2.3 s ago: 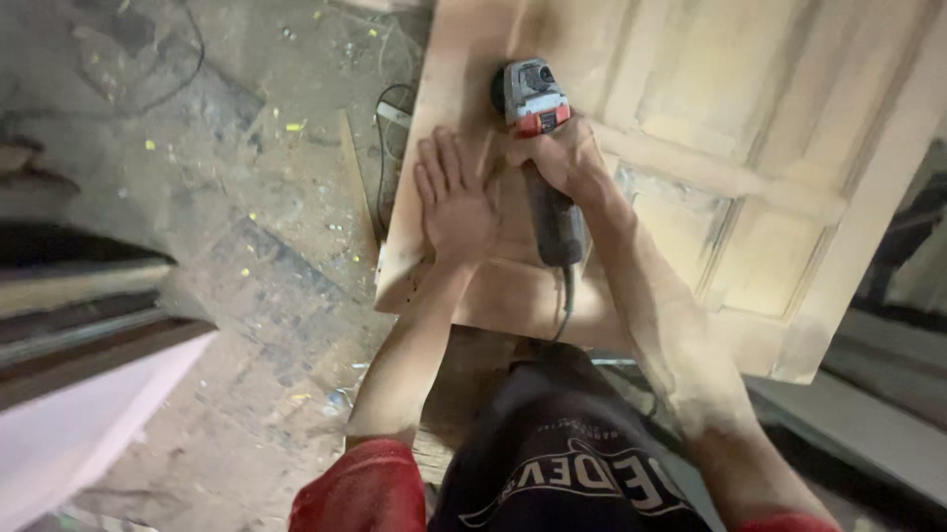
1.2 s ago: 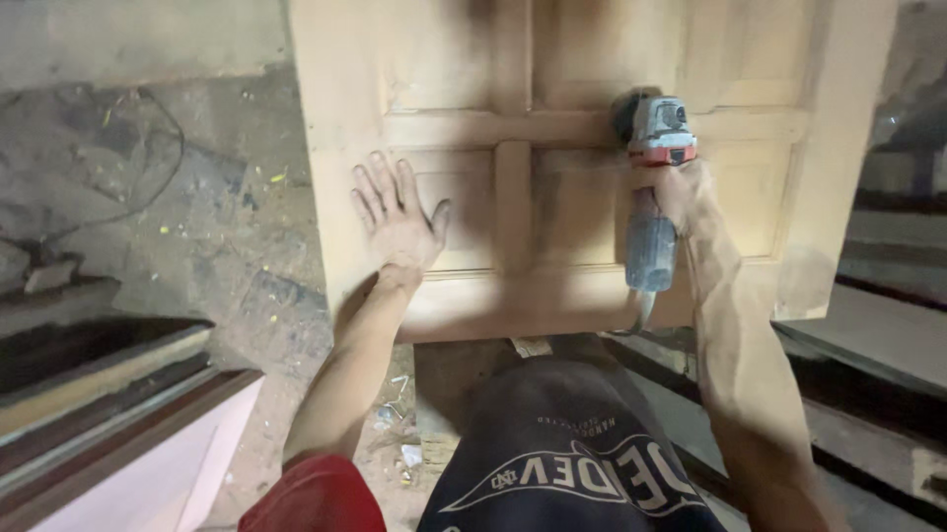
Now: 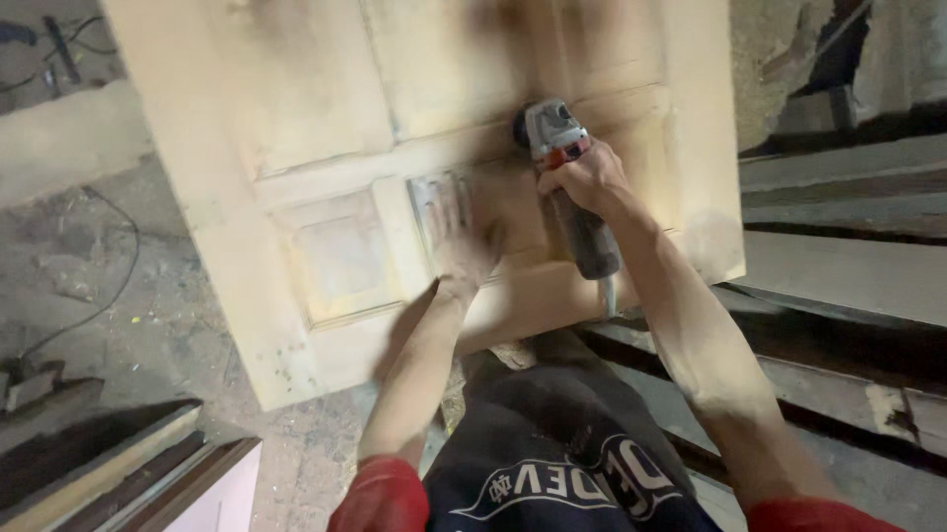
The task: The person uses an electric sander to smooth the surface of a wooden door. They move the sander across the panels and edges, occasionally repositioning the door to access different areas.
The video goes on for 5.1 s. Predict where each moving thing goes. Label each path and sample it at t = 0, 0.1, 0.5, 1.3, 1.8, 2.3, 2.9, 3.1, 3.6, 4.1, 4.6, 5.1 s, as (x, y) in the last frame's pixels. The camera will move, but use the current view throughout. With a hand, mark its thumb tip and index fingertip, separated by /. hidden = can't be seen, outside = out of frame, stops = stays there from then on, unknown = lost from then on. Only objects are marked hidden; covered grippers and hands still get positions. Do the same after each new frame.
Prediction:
grey and red electric sander: (570, 180) (593, 183) (690, 147) (501, 186) (645, 156) (608, 164) (708, 151) (687, 153) (491, 187) (611, 168) (699, 154) (636, 163)
left hand: (499, 225)/(460, 181) (503, 218)/(460, 177) (504, 219)/(456, 181) (489, 216)/(440, 189) (491, 214)/(441, 186) (492, 215)/(442, 186) (493, 213)/(447, 183) (491, 214)/(443, 186) (489, 217)/(434, 191) (487, 215)/(430, 190) (486, 213)/(434, 187) (488, 213)/(438, 188)
right hand: (542, 184)/(546, 162) (570, 184)/(575, 162) (668, 145)/(671, 121) (482, 194)/(501, 153) (614, 153)/(614, 135) (582, 163)/(586, 139) (680, 151)/(680, 128) (658, 155)/(662, 128) (477, 194)/(492, 153) (588, 171)/(598, 145) (675, 153)/(681, 130) (614, 158)/(611, 137)

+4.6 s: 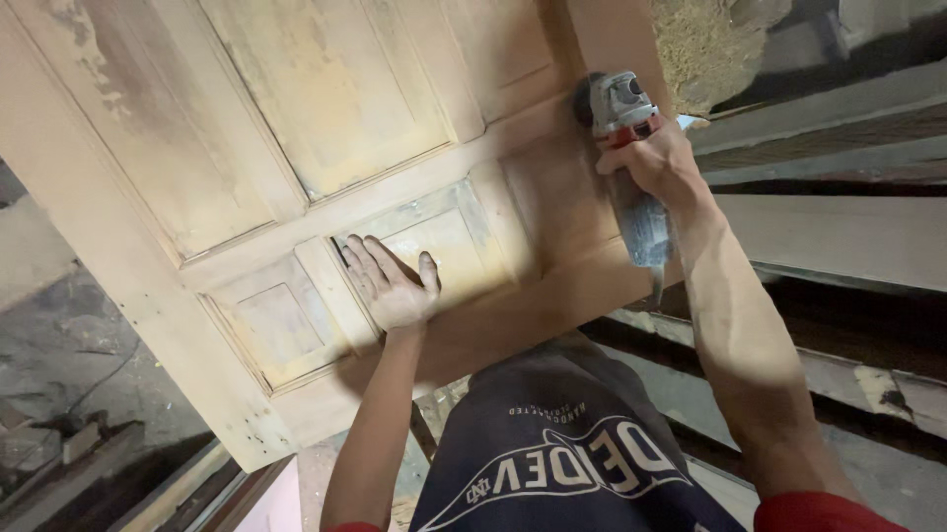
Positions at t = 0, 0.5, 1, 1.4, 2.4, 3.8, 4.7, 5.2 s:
grey and red electric sander: (632, 163) (563, 186) (363, 247) (267, 287) (230, 306) (513, 204) (538, 180) (374, 259)
left hand: (424, 253)/(364, 238) (426, 253)/(370, 237) (305, 321)/(255, 323) (304, 321)/(253, 323) (303, 321)/(257, 320) (387, 296)/(317, 304) (367, 310)/(322, 305) (316, 353)/(289, 344)
right hand: (605, 166)/(610, 138) (538, 184)/(533, 161) (342, 261)/(343, 241) (248, 307)/(255, 281) (211, 325)/(215, 301) (495, 206)/(501, 183) (517, 186)/(515, 168) (367, 285)/(368, 254)

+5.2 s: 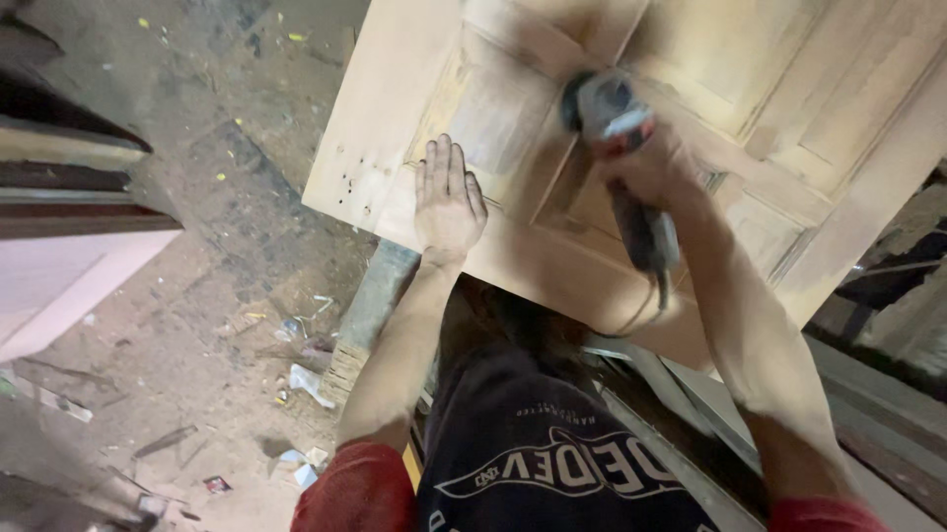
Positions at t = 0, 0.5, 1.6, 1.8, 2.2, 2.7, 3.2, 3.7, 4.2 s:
grey and red electric sander: (627, 163) (627, 169) (799, 248) (822, 269) (854, 294) (754, 226) (667, 346) (713, 384) (706, 383)
left hand: (468, 178)/(455, 147) (482, 174)/(453, 143) (634, 250)/(625, 201) (641, 249)/(634, 199) (643, 247)/(639, 197) (633, 240)/(634, 198) (622, 229)/(624, 196) (629, 232)/(627, 194) (616, 235)/(616, 194)
right hand: (599, 174)/(620, 153) (594, 184)/(620, 139) (786, 236)/(795, 222) (803, 257)/(818, 243) (843, 275)/(851, 261) (768, 206)/(763, 193) (667, 367)/(682, 316) (692, 384)/(715, 362) (690, 374)/(708, 353)

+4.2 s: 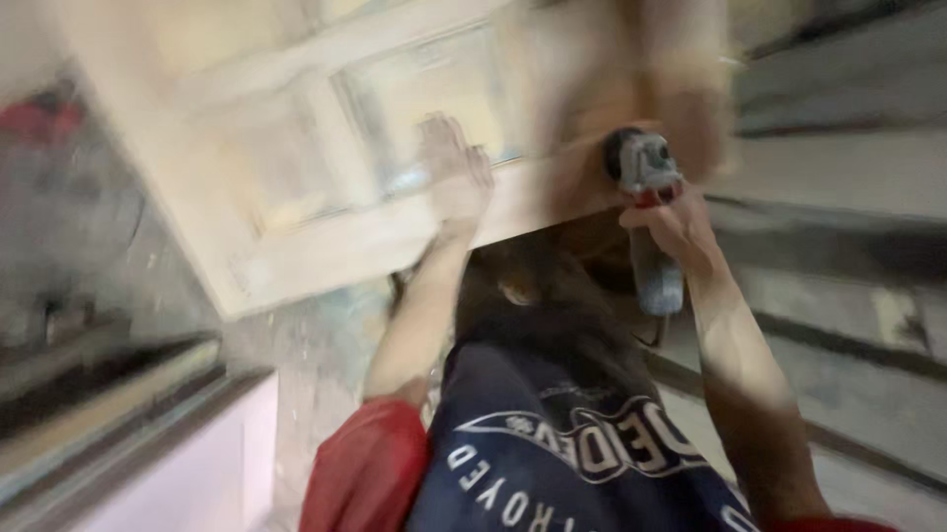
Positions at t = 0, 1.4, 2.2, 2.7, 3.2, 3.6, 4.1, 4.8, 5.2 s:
grey and red electric sander: (651, 214) (563, 275) (685, 255) (782, 201) (802, 169) (777, 137) (849, 23) outside outside
pale wooden panelled door: (400, 111) (400, 111) outside outside outside outside stops
left hand: (478, 151)/(445, 120) (440, 279)/(427, 254) (543, 202)/(563, 158) (479, 262)/(499, 197) (483, 270)/(500, 199) (631, 222)/(588, 153) (665, 163)/(626, 119) (630, 154)/(625, 113) (669, 158)/(627, 113)
right hand: (628, 218)/(635, 185) (595, 245)/(558, 243) (693, 254)/(665, 238) (807, 197)/(759, 187) (824, 163)/(781, 155) (805, 112)/(755, 111) outside outside outside

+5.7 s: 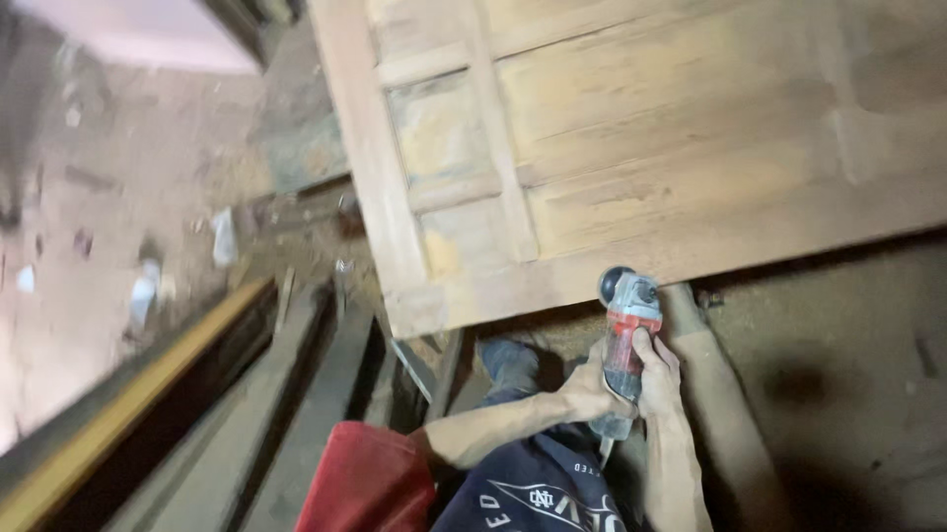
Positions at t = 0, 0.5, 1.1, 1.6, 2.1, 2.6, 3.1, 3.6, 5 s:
grey and red electric sander: (626, 343) (608, 332) (422, 338) (521, 332) (566, 315) (465, 313) (589, 314) (514, 323) (430, 308)
left hand: (631, 417)/(603, 338) (644, 409)/(593, 354) (445, 345)/(433, 315) (545, 338)/(543, 307) (605, 325)/(602, 313) (491, 318)/(485, 288) (620, 322)/(620, 288) (532, 329)/(535, 311) (436, 305)/(424, 287)
right hand: (640, 333)/(628, 324) (586, 340)/(591, 323) (422, 343)/(438, 321) (526, 334)/(540, 314) (528, 300)/(542, 285) (448, 315)/(457, 284) (580, 328)/(591, 297) (509, 330)/(515, 299) (451, 313)/(440, 291)

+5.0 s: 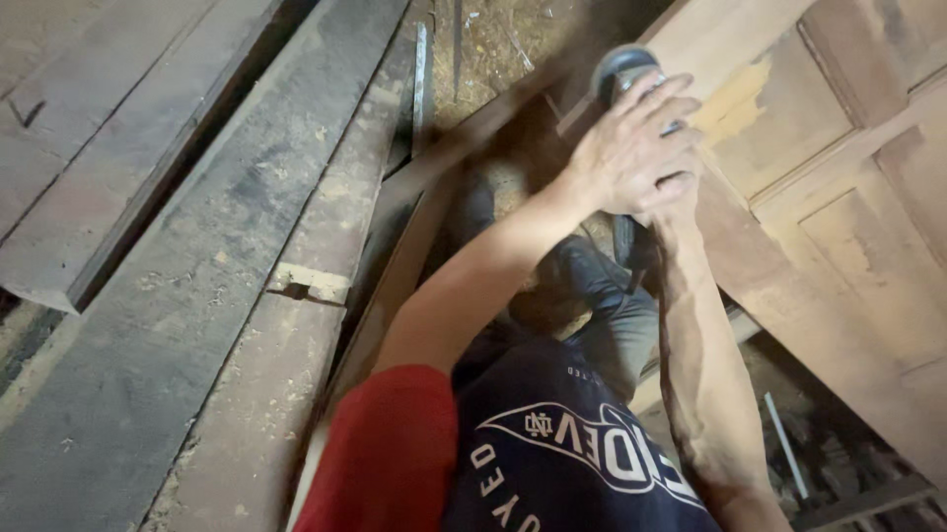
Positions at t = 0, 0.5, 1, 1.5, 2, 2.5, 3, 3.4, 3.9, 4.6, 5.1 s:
grey and red electric sander: (632, 145) (625, 155) (601, 175) (651, 225) (659, 261) (597, 158) (600, 191) (641, 282) (598, 230) (615, 250) (572, 189)
left hand: (685, 183)/(692, 140) (675, 198)/(680, 164) (656, 182)/(652, 168) (719, 237)/(711, 232) (712, 269)/(712, 265) (648, 145)/(663, 138) (644, 180)/(658, 175) (690, 302)/(697, 292) (635, 219)/(650, 214) (664, 250)/(676, 247) (620, 183)/(632, 170)
right hand: (624, 161)/(644, 125) (609, 171)/(634, 133) (580, 174)/(611, 144) (618, 218)/(660, 210) (644, 251)/(682, 252) (577, 141)/(626, 136) (579, 181)/(627, 174) (627, 278)/(664, 280) (579, 222)/(618, 212) (593, 248)/(629, 235) (561, 200)/(600, 166)

